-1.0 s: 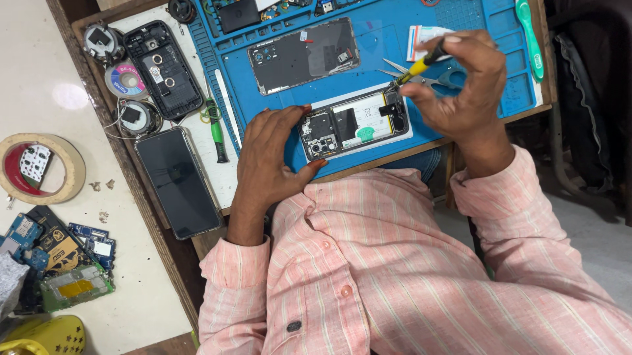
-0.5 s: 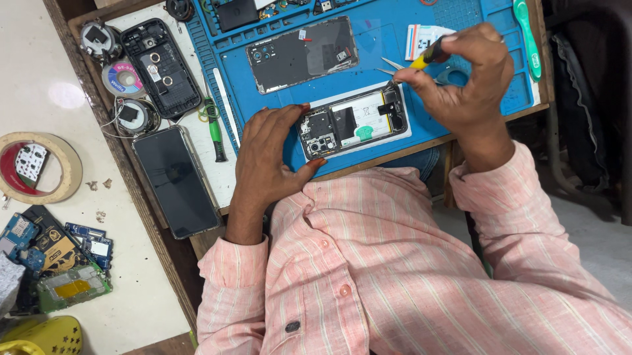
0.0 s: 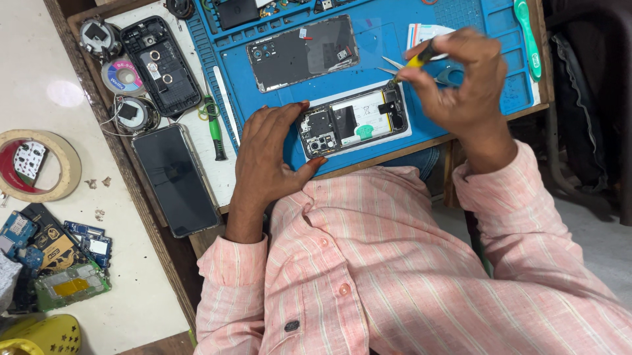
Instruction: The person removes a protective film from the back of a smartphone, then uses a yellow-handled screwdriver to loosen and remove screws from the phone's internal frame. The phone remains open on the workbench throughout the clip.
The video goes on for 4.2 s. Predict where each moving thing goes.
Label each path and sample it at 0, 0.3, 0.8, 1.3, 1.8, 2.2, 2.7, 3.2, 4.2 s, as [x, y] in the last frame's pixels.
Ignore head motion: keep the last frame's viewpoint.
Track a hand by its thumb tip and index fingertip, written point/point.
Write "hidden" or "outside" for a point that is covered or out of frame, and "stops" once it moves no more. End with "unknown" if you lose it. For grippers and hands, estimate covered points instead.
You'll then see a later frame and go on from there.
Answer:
yellow and black screwdriver: [417, 61] [418, 59] [415, 64] [412, 68] [413, 68] [490, 32] [504, 1] [476, 17] [489, 16]
left hand: [324, 161]/[302, 105] [324, 163]/[302, 105] [324, 161]/[302, 105] [324, 161]/[302, 105] [325, 160]/[301, 104] [323, 163]/[301, 104] outside unknown
right hand: [393, 75]/[447, 33] [392, 79]/[444, 35] [398, 83]/[440, 43] [395, 85]/[446, 47] [399, 86]/[442, 53] [489, 39]/[563, 9] outside [496, 9]/outside outside

